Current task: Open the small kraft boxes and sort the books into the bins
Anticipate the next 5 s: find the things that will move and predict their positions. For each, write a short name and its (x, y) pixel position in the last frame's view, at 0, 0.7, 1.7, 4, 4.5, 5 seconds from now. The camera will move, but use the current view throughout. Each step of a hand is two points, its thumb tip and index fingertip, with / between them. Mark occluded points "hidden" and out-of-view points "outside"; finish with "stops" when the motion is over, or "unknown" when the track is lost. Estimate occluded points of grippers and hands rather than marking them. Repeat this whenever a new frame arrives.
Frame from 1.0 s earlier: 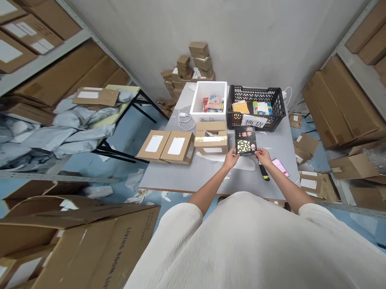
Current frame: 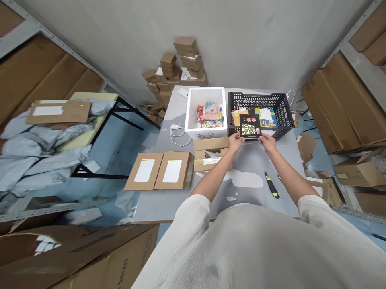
black-covered book: (250, 126) (247, 118) stops
small kraft box with open flaps: (210, 154) (210, 154) (217, 153) (336, 228) hidden hidden
left hand: (243, 137)/(241, 133) (237, 147)/(238, 140) (205, 170)/(204, 162) (312, 203)/(321, 198) (283, 198)/(289, 191) (236, 191)/(238, 183)

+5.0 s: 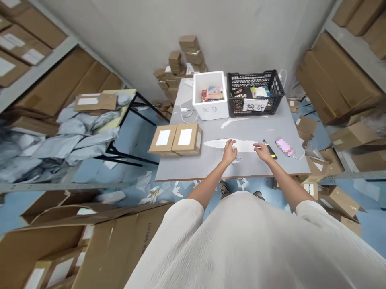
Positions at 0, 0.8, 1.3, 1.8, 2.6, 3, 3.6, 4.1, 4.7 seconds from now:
small taped kraft box with white label: (187, 138) (188, 138) (194, 139) (210, 138) (239, 139) stops
left hand: (235, 149)/(237, 142) (185, 150)/(185, 143) (189, 152)/(185, 143) (205, 151)/(204, 143) (232, 151)/(231, 142) (235, 154)/(238, 149) (229, 145)/(229, 138) (229, 136)/(224, 131) (226, 138)/(222, 137)
right hand: (254, 149)/(252, 146) (200, 149)/(198, 147) (202, 147)/(203, 141) unknown

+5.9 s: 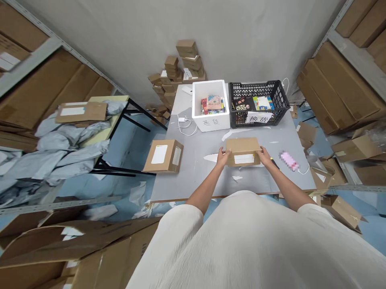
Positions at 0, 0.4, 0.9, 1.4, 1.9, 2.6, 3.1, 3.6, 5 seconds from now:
small taped kraft box with white label: (243, 152) (243, 158) (244, 158) (246, 153) (245, 159) (246, 161) (248, 152) (236, 155) (237, 154)
left hand: (231, 151)/(223, 146) (232, 159)/(226, 156) (233, 158)/(229, 152) (234, 150)/(228, 144) (234, 159)/(228, 155) (236, 159)/(232, 155) (238, 150)/(236, 145) (226, 154)/(225, 148) (228, 157)/(224, 149)
right hand: (256, 152)/(259, 146) (255, 158)/(258, 158) (255, 158)/(255, 154) (258, 151)/(260, 144) (257, 157)/(260, 155) (258, 156)/(260, 154) (254, 147)/(254, 143) (244, 153)/(247, 149) (248, 161)/(244, 157)

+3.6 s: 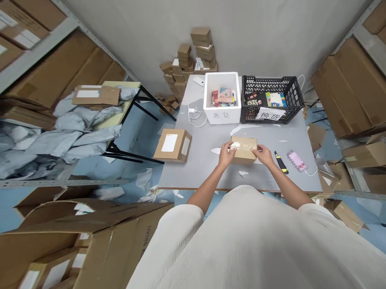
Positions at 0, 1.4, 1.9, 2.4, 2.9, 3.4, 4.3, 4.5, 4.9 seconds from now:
black and yellow utility knife: (281, 163) (281, 163) (281, 163) (278, 158) (276, 158) (273, 145) (243, 147) stops
left hand: (234, 149)/(233, 143) (235, 152)/(231, 144) (243, 157)/(246, 151) (243, 164)/(246, 152) (242, 165)/(244, 152) (241, 161)/(243, 151) (235, 163)/(237, 152) stops
right hand: (252, 149)/(255, 146) (256, 158)/(251, 153) (256, 161)/(251, 154) (276, 163)/(274, 161) (277, 166)/(277, 163) (274, 147)/(272, 146) (245, 148)/(243, 146) stops

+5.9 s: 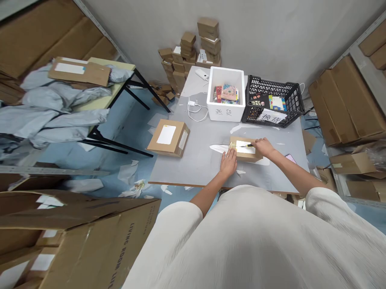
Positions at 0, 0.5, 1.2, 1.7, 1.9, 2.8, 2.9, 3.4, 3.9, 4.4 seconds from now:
black and yellow utility knife: (251, 145) (272, 149) (275, 151) (268, 149) (266, 149) (276, 156) (274, 154) (271, 156) (268, 154) (273, 149)
left hand: (235, 161)/(237, 149) (236, 160)/(237, 149) (249, 157)/(249, 150) (248, 158)/(250, 150) (248, 158)/(250, 150) (251, 153)/(253, 142) stops
right hand: (257, 147)/(253, 147) (279, 151)/(273, 150) (277, 154)/(274, 152) (270, 149)/(267, 149) (268, 149)/(266, 150) (274, 156)/(274, 160) (274, 155)/(273, 158) (270, 158)/(266, 153) (267, 157)/(265, 152) (272, 152)/(272, 147)

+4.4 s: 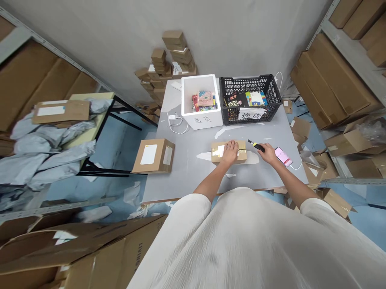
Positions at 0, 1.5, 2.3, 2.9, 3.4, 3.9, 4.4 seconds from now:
black and yellow utility knife: (258, 146) (250, 151) (248, 157) (252, 152) (250, 150) (250, 155) (253, 159)
left hand: (236, 152)/(238, 143) (241, 155)/(236, 146) (229, 166)/(237, 154) (232, 166)/(237, 154) stops
right hand: (258, 150)/(258, 144) (247, 154)/(249, 153) (243, 156)/(246, 156) (252, 154)/(254, 155) (251, 152)/(252, 151) (252, 158)/(256, 160) (252, 162)/(257, 163)

